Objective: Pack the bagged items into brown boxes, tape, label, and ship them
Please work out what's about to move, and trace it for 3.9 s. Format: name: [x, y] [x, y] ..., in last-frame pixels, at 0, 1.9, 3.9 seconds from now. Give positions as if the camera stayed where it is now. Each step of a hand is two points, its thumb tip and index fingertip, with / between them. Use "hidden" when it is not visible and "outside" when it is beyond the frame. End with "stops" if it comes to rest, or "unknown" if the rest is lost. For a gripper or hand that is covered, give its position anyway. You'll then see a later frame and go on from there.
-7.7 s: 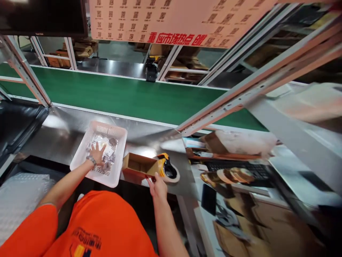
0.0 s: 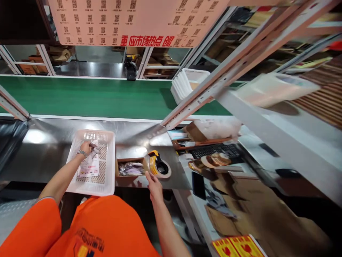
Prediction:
small brown cardboard box: [131, 172] [130, 174] [124, 180]
clear bagged items: [94, 148] [126, 172] [124, 175]
white shipping label: [89, 168] [91, 165] [86, 160]
left hand: [90, 147]/[91, 147] [84, 179]/[87, 174] [112, 172]/[113, 165]
right hand: [145, 170]/[145, 172] [133, 169]/[131, 164] [129, 173]/[125, 171]

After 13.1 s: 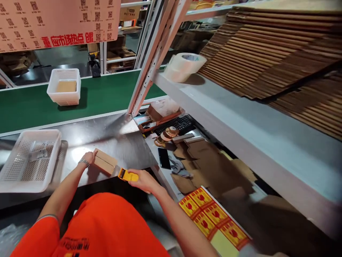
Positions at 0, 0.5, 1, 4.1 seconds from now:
small brown cardboard box: [104, 163] [105, 167] [100, 170] [120, 193]
yellow tape dispenser: [127, 175] [132, 154] stops
left hand: [97, 151]/[93, 159] [92, 158]/[91, 167] [91, 164]/[92, 173] unknown
right hand: [132, 183]/[129, 173] [125, 159]/[129, 151] [108, 166]/[111, 159] outside/[200, 244]

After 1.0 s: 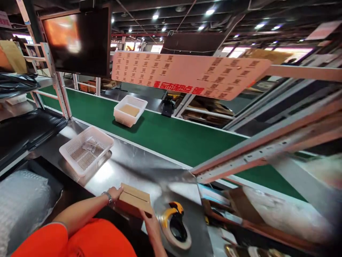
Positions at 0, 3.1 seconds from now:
small brown cardboard box: [134, 201] [161, 254]

